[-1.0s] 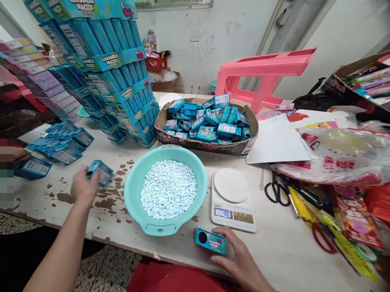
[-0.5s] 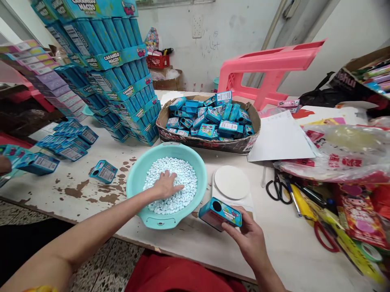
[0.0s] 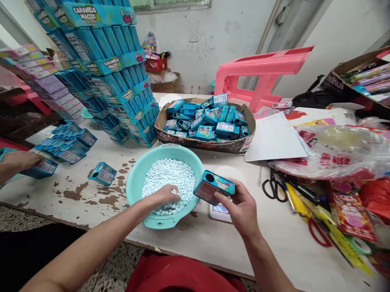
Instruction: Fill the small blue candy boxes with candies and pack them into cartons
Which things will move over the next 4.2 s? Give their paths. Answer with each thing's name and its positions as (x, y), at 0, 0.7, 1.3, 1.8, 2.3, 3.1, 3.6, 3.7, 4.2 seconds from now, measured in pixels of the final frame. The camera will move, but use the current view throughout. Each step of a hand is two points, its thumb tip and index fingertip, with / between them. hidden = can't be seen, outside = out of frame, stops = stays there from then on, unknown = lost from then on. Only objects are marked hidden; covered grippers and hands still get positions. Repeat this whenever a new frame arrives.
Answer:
small blue candy box: (213, 188) (175, 183) (174, 181) (174, 180) (187, 165) (178, 180) stops
handful of pale blue candies: (175, 192) (163, 169) (161, 173) (164, 169) (162, 170) (159, 171) (163, 169) stops
left hand: (179, 197)/(179, 196) (163, 154)/(161, 161) (162, 154)/(163, 163) (167, 158)/(168, 165) (187, 175)/(185, 168) (163, 162)/(161, 163) (162, 153)/(163, 158) stops
right hand: (216, 193)/(222, 181) (175, 190)/(173, 178) (172, 187)/(174, 176) (173, 186)/(174, 176) (189, 167)/(196, 159) (178, 185)/(179, 175) (174, 185)/(176, 174) stops

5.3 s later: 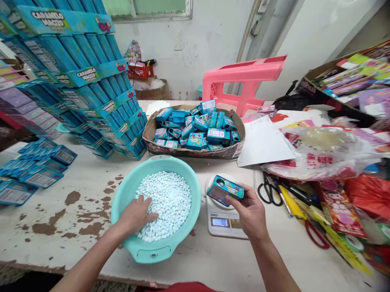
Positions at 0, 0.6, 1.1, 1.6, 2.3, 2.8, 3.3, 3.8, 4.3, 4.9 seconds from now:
small blue candy box: (225, 191) (230, 193) (230, 193) (230, 193) (229, 188) (176, 189) (177, 191) (177, 190) (234, 185) (232, 188)
small blue candy box: (195, 140) (193, 139) (190, 138) (223, 235) (212, 248) stops
handful of pale blue candies: hidden hidden hidden hidden (157, 194) (162, 179) (163, 181) (164, 180) hidden hidden
right hand: (227, 196)/(233, 185) (266, 207)/(275, 198) (260, 208)/(264, 199) (233, 250)/(235, 230) (225, 188)/(231, 180) (173, 198)/(177, 187) (174, 200)/(178, 187) (173, 198)/(179, 187) (234, 187)/(238, 180) (253, 199)/(255, 193)

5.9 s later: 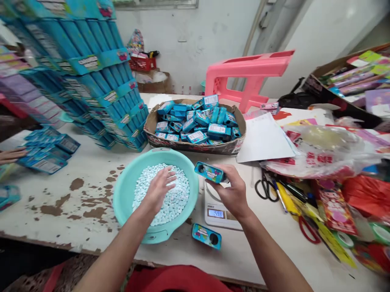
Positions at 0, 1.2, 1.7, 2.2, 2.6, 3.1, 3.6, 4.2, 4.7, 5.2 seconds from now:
small blue candy box: (209, 173) (88, 181) (88, 185) stops
small blue candy box: (206, 236) (200, 236) (206, 232) (204, 198) (187, 184) (168, 188) (168, 188) (170, 185) (181, 165) (181, 169)
handful of pale blue candies: hidden hidden hidden hidden (148, 188) (152, 179) (154, 180) (158, 179) (158, 193) (158, 204)
left hand: (167, 169)/(172, 168) (91, 180)/(77, 177) (154, 196)/(148, 192) unknown
right hand: (209, 179)/(211, 167) (211, 242)/(196, 248) (216, 234)/(209, 223) (211, 188)/(209, 186) (185, 185)/(189, 176) (163, 193)/(168, 182) (163, 193)/(168, 182) (164, 191)/(168, 180) (179, 168)/(185, 159) (178, 170)/(185, 161)

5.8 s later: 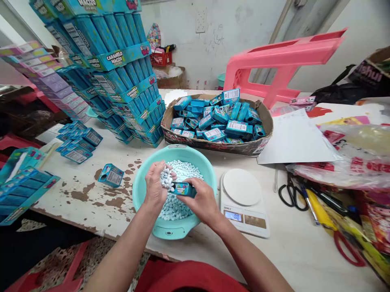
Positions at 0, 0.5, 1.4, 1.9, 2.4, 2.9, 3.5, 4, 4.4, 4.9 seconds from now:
small blue candy box: (182, 190) (188, 186) (186, 184) (192, 180) (197, 182) (249, 179) stops
handful of pale blue candies: (166, 178) (174, 179) (175, 178) (171, 185) (168, 190) hidden hidden hidden (184, 178) hidden
left hand: (167, 162)/(166, 167) (175, 161)/(174, 168) (176, 159)/(176, 165) (175, 190)/(173, 187) (175, 181)/(174, 182) (187, 185)/(179, 192) (186, 187)/(181, 192) (188, 190)/(183, 194) (194, 166)/(190, 175) (262, 141)/(254, 154)
right hand: (179, 194)/(183, 184) (183, 192)/(187, 182) (183, 189)/(187, 179) (193, 185)/(198, 174) (199, 186)/(204, 174) (253, 182)/(261, 175) (297, 200)/(296, 198) (287, 200)/(287, 198) (277, 192)/(278, 189) (299, 209)/(300, 206)

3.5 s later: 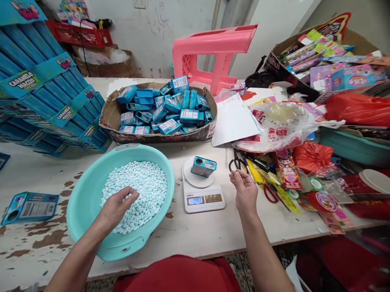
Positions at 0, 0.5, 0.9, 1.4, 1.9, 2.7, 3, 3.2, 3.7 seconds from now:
small blue candy box: (204, 167) (204, 167) (204, 167) (204, 167) (204, 167) (208, 167) (172, 144) (55, 150) (69, 180)
left hand: (139, 194)/(135, 201) (141, 196)/(138, 202) (140, 169)/(139, 180) (202, 129)/(199, 142) (191, 130)/(187, 142) (209, 170)/(212, 156) (173, 151)/(168, 138) (68, 146)/(37, 132) (73, 168)/(68, 163)
right hand: (236, 174)/(237, 171) (230, 176)/(231, 173) (222, 171)/(223, 168) (238, 180)/(240, 177) (236, 175)/(238, 172) (233, 181)/(234, 177) (228, 179)/(230, 175) (219, 159)/(222, 154) (190, 126)/(186, 110)

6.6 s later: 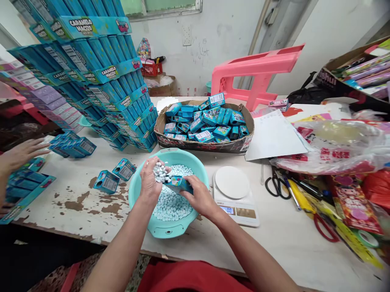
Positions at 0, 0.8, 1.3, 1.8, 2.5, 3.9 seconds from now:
small blue candy box: (178, 184) (181, 184) (181, 178) (185, 171) (177, 186) (179, 181)
left hand: (159, 158)/(158, 162) (166, 157)/(166, 161) (159, 156)/(160, 159) (189, 211)/(190, 211) (160, 165)/(159, 167) (169, 153)/(167, 158)
right hand: (183, 191)/(181, 181) (185, 190)/(185, 179) (189, 185)/(187, 175) (190, 178)/(191, 169) (184, 192)/(182, 182) (183, 189)/(183, 179)

